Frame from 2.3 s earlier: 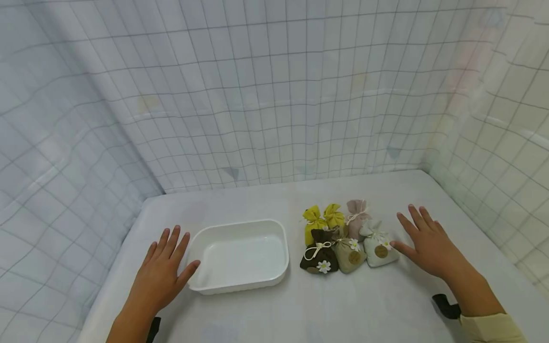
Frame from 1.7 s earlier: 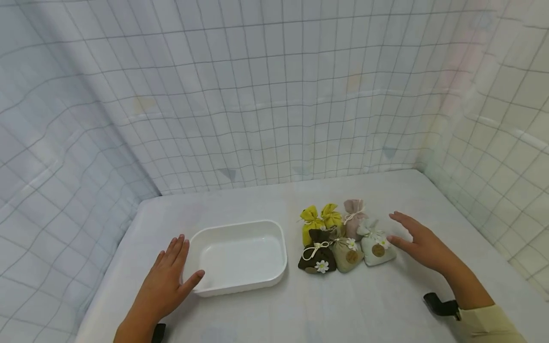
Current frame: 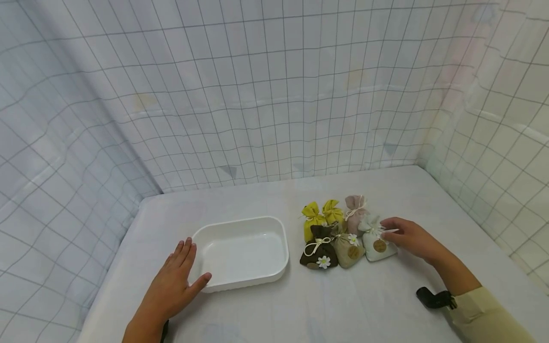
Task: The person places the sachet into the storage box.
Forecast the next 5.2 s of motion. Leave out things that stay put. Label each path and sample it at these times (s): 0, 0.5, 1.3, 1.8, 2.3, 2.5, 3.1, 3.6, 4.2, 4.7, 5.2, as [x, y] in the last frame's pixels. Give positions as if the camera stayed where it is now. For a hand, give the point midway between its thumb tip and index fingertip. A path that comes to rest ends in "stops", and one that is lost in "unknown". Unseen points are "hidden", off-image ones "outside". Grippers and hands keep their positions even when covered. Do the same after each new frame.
white cloth sachet: [377, 242] [377, 242] [377, 244] [377, 242] [377, 232] [374, 229] [354, 216] [333, 208] [314, 203] [289, 207] [259, 212]
right hand: [370, 230] [367, 233] [369, 237] [370, 234] [372, 224] [371, 220] [351, 207] [328, 200] [309, 196] [284, 199] [254, 204]

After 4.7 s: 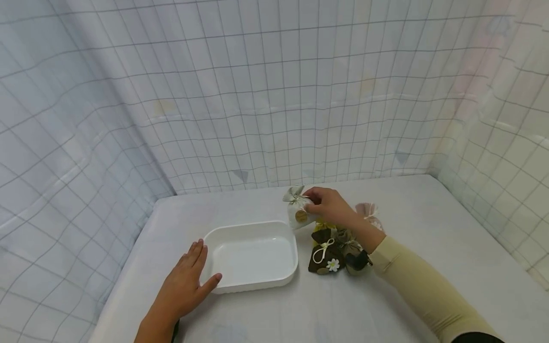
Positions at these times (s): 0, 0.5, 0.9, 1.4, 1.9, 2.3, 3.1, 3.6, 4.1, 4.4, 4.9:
white cloth sachet: [299, 211] [270, 215] [242, 226] [233, 224] [229, 234] [224, 244] [225, 251] stops
right hand: [295, 203] [265, 207] [237, 217] [227, 216] [222, 226] [219, 237] [219, 243] [220, 240] [226, 223] [242, 218] [289, 218]

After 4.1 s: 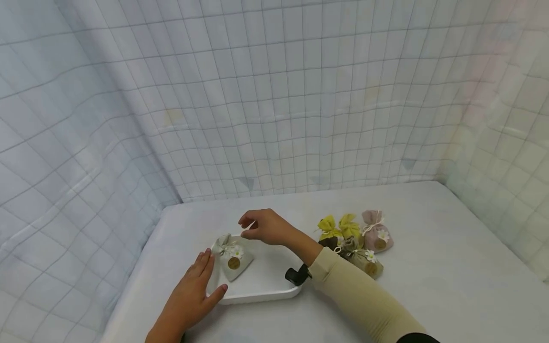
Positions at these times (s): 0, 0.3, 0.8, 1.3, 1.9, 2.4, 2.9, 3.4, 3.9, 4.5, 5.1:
beige cloth sachet: [365, 262] [365, 262] [365, 262] [365, 262] [365, 262] [365, 262] [365, 266] [364, 265] [361, 258] [358, 249] [350, 240]
right hand: [232, 230] [248, 226] [295, 225] [337, 223] [359, 241] [356, 249] [355, 253] [355, 253] [354, 245] [353, 237] [347, 231]

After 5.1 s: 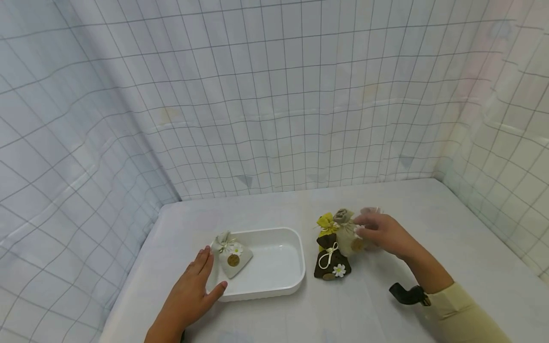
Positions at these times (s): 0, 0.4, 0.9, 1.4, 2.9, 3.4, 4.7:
beige cloth sachet: [349, 237] [345, 233] [341, 229] [333, 226] [289, 235] [275, 234] [254, 240]
right hand: [346, 228] [343, 224] [339, 220] [331, 218] [285, 226] [270, 224] [247, 230]

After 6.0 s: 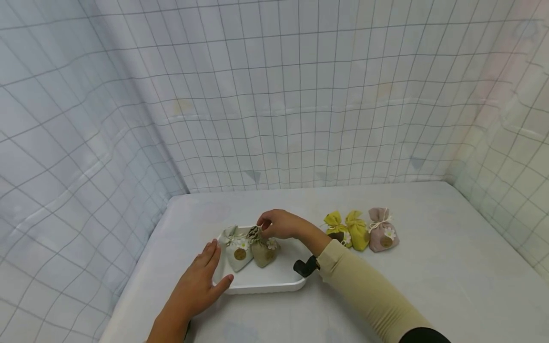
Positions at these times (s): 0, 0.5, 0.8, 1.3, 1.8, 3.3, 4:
dark brown cloth sachet: [337, 237] [337, 237] [337, 237] [337, 237] [337, 237] [337, 237] [345, 254]
right hand: [251, 232] [261, 218] [283, 214] [330, 221] [335, 239] [335, 257] [333, 257]

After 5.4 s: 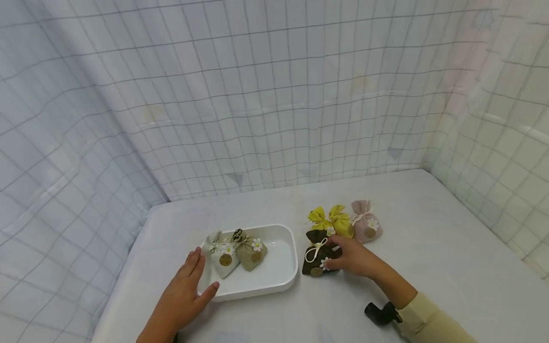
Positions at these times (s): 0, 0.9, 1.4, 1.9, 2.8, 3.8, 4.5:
dark brown cloth sachet: [320, 256] [318, 242] [306, 230] [285, 233] [267, 238] [273, 251] [273, 252]
right hand: [315, 257] [313, 240] [301, 228] [280, 231] [263, 235] [267, 237] [301, 225]

